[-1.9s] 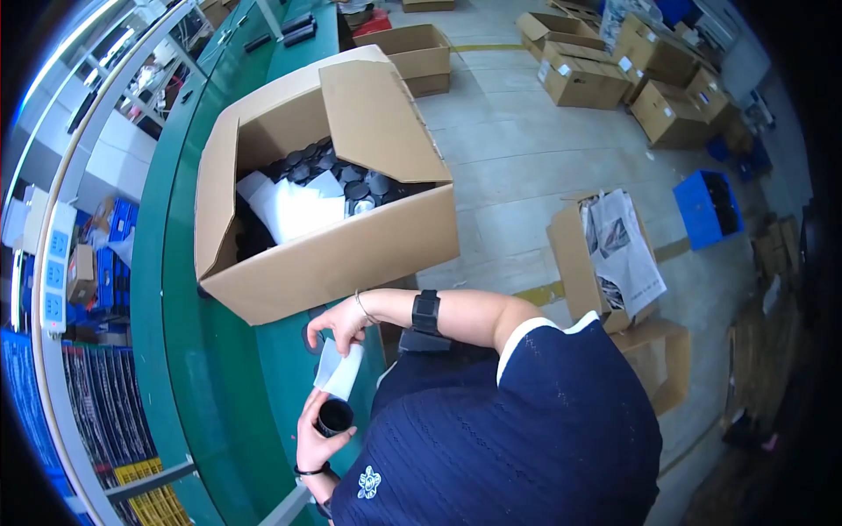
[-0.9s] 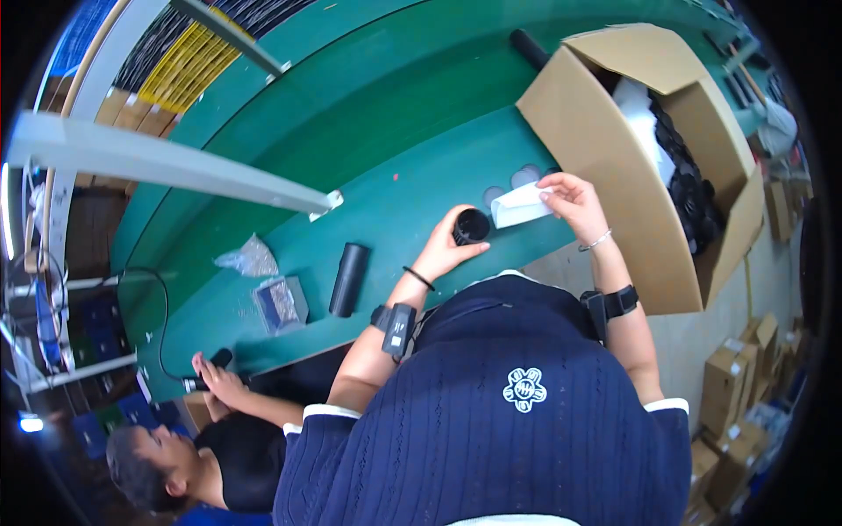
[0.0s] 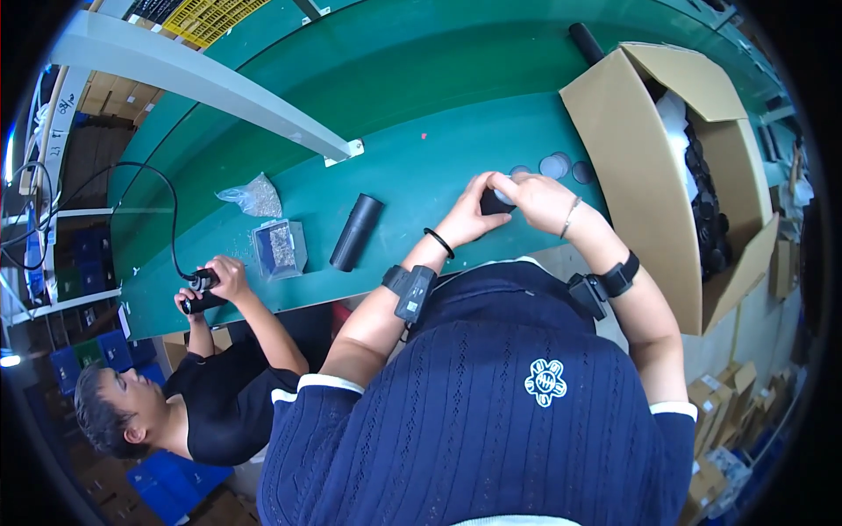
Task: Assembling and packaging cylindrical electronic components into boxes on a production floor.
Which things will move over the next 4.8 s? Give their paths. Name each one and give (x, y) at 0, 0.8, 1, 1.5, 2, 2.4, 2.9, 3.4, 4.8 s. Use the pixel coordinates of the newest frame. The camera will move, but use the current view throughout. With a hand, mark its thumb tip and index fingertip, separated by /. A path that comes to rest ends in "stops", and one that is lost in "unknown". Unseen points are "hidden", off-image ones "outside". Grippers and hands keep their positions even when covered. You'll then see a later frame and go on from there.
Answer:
black cylindrical housing: (495, 201) (482, 209) (480, 207) (477, 210) (475, 214) (454, 204) (456, 211) (451, 212) (461, 212)
white flexible sheet: (505, 195) (479, 208) (479, 208) (478, 211) (477, 215) (441, 188) (457, 200) (460, 203) hidden
round black end cap: (521, 174) (521, 174) (521, 174) (521, 174) (521, 174) (522, 178) (529, 168) (520, 175) (482, 199)
left hand: (509, 220)/(500, 175) (481, 235)/(473, 221) (482, 236)/(476, 222) (481, 237)/(475, 227) (482, 242)/(476, 231) (460, 214)/(446, 207) (469, 226)/(455, 208) (472, 227)/(454, 183) (504, 211)/(489, 184)
right hand: (523, 200)/(501, 182) (499, 228)/(493, 217) (498, 230)/(493, 218) (497, 231)/(493, 218) (495, 233)/(492, 223) (531, 188)/(518, 166) (554, 165)/(515, 143) (539, 169)/(509, 152) (503, 217)/(481, 187)

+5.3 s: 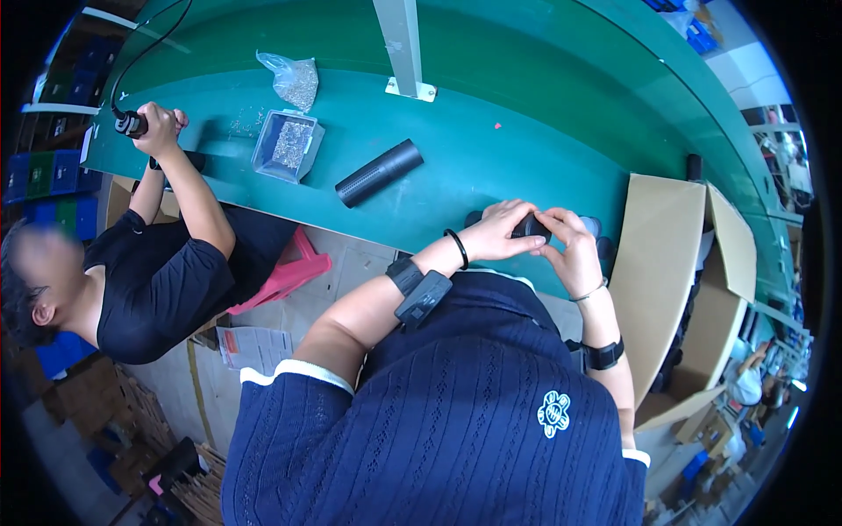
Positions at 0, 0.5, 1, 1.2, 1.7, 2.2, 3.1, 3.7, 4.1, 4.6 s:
black cylindrical housing: (508, 225) (508, 225) (497, 223) (511, 226) (575, 139) (634, 110) (657, 141) stops
black cylindrical housing: (379, 172) (379, 172) (379, 172) (379, 172) (380, 170) (417, 180) (506, 210) (495, 218) (498, 217) (490, 231)
white flexible sheet: hidden hidden hidden hidden hidden hidden (674, 263) (673, 268) (686, 307) (565, 186)
round black end cap: (535, 227) (530, 229) (512, 233) (512, 227) hidden hidden hidden hidden hidden hidden
left hand: (542, 245)/(538, 217) (531, 243)/(532, 207) (522, 249)/(523, 192) (522, 241)/(520, 188) (386, 191)/(358, 155) (427, 188)/(400, 151) (503, 206)/(500, 173) (489, 209)/(482, 174) (491, 186)/(491, 171) (474, 168)/(527, 156)
right hand: (536, 252)/(539, 215) (528, 245)/(532, 215) (518, 231)/(510, 214) (523, 229)/(517, 205) (567, 166)/(580, 148) (617, 127)/(628, 113) (672, 290)/(678, 289) (668, 287)/(670, 292) (703, 302)/(706, 295) (590, 246)/(583, 229)

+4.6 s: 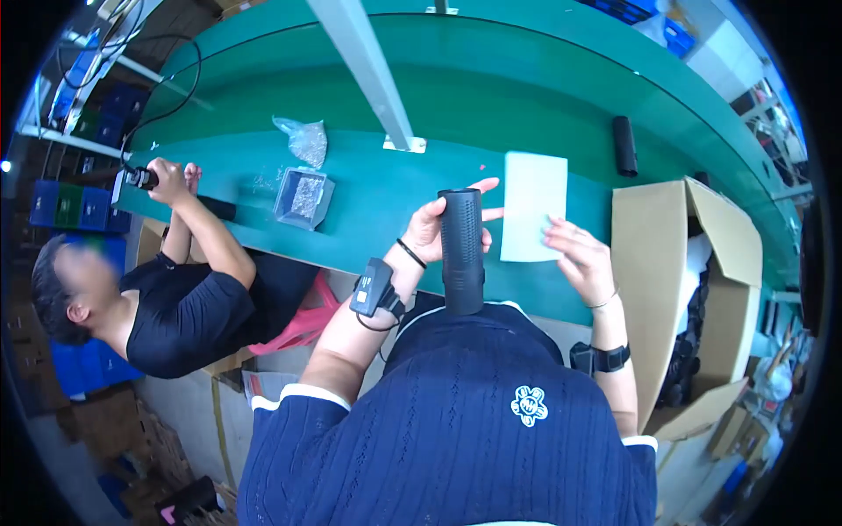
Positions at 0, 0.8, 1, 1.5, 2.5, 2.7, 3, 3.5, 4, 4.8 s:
black cylindrical housing: (462, 250) (438, 265) (440, 270) (440, 261) (416, 243) (429, 247) (432, 248) (437, 246) (439, 256) (442, 258)
white flexible sheet: (534, 206) (509, 242) (514, 242) (510, 237) (485, 213) (474, 216) (459, 224) (452, 235) (454, 253) (454, 259)
left hand: (441, 199)/(494, 186) (453, 281)/(489, 242) (460, 296)/(493, 251) (458, 288)/(483, 238) (447, 253)/(434, 216) (460, 260)/(445, 221) (467, 260)/(451, 219) (465, 262)/(449, 220) (455, 278)/(443, 265) (456, 283)/(447, 272)
right hand: (564, 256)/(553, 240) (523, 243)/(520, 209) (526, 245)/(521, 224) (525, 235)/(520, 225) (497, 203)/(490, 180) (485, 202)/(475, 181) (471, 212)/(457, 192) (462, 250)/(444, 226) (470, 273)/(459, 259) (468, 278)/(458, 268)

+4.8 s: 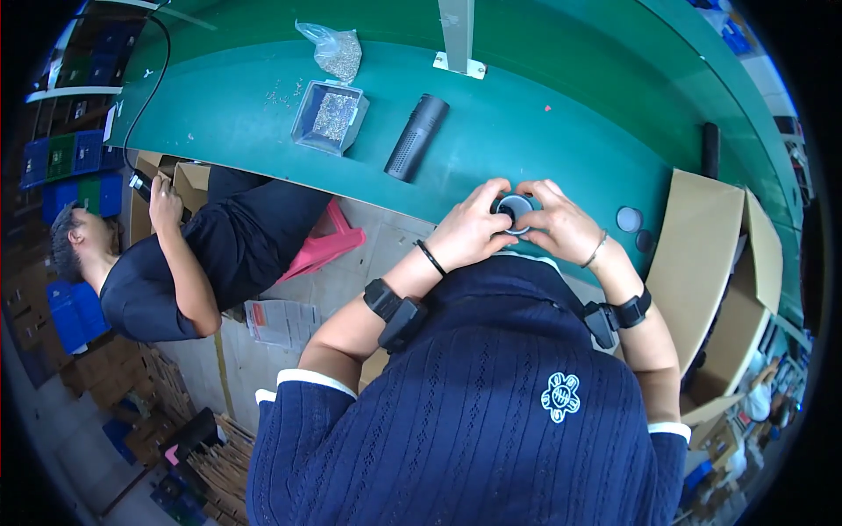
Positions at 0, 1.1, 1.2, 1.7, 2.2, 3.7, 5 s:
black cylindrical housing: (512, 216) (513, 217) (514, 216) (515, 218) (507, 209) (508, 193) (527, 197)
white flexible sheet: (514, 213) (516, 216) (517, 213) (519, 214) (512, 205) (513, 184) hidden
round black end cap: (628, 220) (628, 220) (628, 220) (628, 220) (626, 211) (600, 207) (553, 197)
left hand: (514, 241)/(506, 227) (514, 243)/(507, 230) (514, 241)/(509, 229) (517, 240)/(511, 227) (517, 234)/(503, 223) (525, 211)/(513, 167) (551, 224)/(547, 174)
right hand: (529, 239)/(521, 226) (531, 233)/(522, 221) (532, 232)/(523, 222) (539, 232)/(535, 206) (626, 217)/(636, 191) (622, 214)/(590, 179) (557, 221)/(554, 181)

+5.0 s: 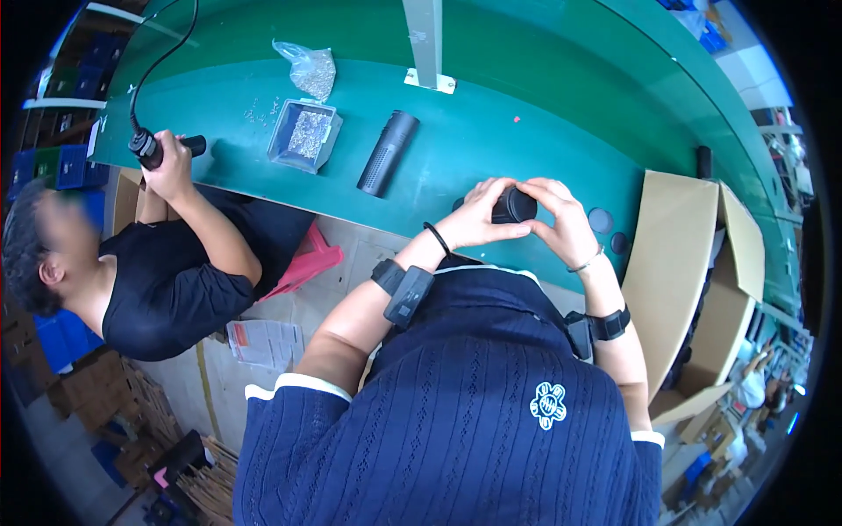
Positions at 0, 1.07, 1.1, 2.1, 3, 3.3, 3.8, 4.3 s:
black cylindrical housing: (497, 206) (487, 210) (486, 210) (622, 116) (668, 140) stops
black cylindrical housing: (388, 153) (388, 153) (388, 153) (391, 153) (511, 195) (511, 196) (516, 217) (424, 222)
white flexible sheet: hidden hidden hidden hidden (676, 265) (688, 284) (595, 200) (503, 148)
round black end cap: (522, 204) (507, 211) (505, 213) hidden hidden hidden hidden hidden
left hand: (522, 231)/(517, 183) (513, 231)/(506, 174) (513, 232)/(504, 174) (390, 182)/(367, 163) (504, 200)/(498, 162) (506, 183)/(500, 150) (531, 162)/(573, 169) (438, 212)/(472, 160)
right hand: (528, 227)/(523, 188) (510, 213)/(499, 193) (509, 214)/(497, 195) (613, 137)/(637, 130) (684, 284)/(696, 283) (702, 305)/(704, 304) (616, 258)/(602, 241) (550, 171)/(545, 147)

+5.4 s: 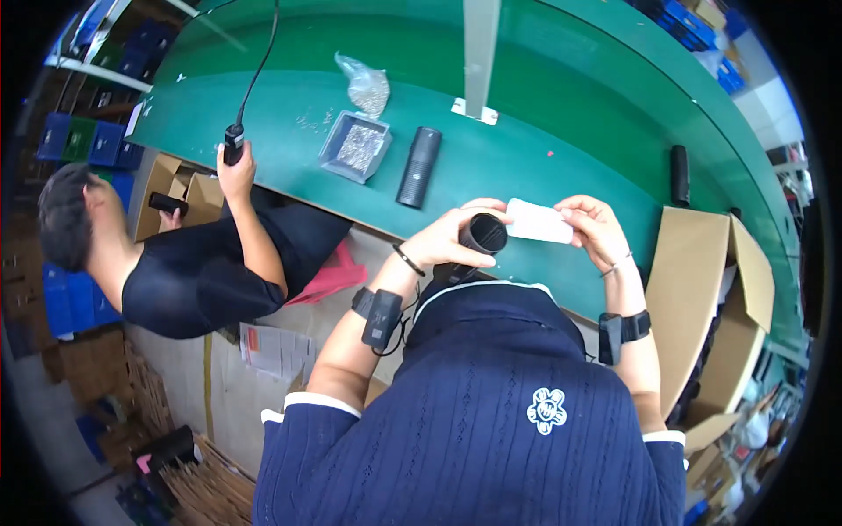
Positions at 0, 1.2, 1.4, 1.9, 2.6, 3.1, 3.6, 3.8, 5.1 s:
black cylindrical housing: (472, 246) (517, 227) (516, 229) (521, 227) (520, 230) (522, 229) (493, 213) (498, 219) (559, 260)
white flexible sheet: (539, 221) (553, 196) (543, 210) (528, 223) (520, 228) (522, 227) (477, 185) (492, 200) (561, 260)
round black end cap: (620, 255) (620, 255) (620, 255) (620, 255) (620, 255) (620, 255) (617, 253) (620, 252) (587, 246)
left hand: (491, 269)/(510, 224) (536, 239)/(536, 201) (536, 246)/(537, 206) (525, 245)/(531, 205) (519, 256)/(515, 238) (523, 255)/(519, 241) (492, 212)/(484, 195) (503, 224)/(496, 185) (558, 288)/(581, 257)
right hand: (567, 210)/(560, 209) (576, 200)/(568, 188) (563, 216)/(550, 208) (544, 245)/(538, 231) (533, 253)/(532, 240) (533, 251)/(531, 239) (611, 268)/(618, 237) (612, 253)/(623, 232) (608, 245)/(581, 228)

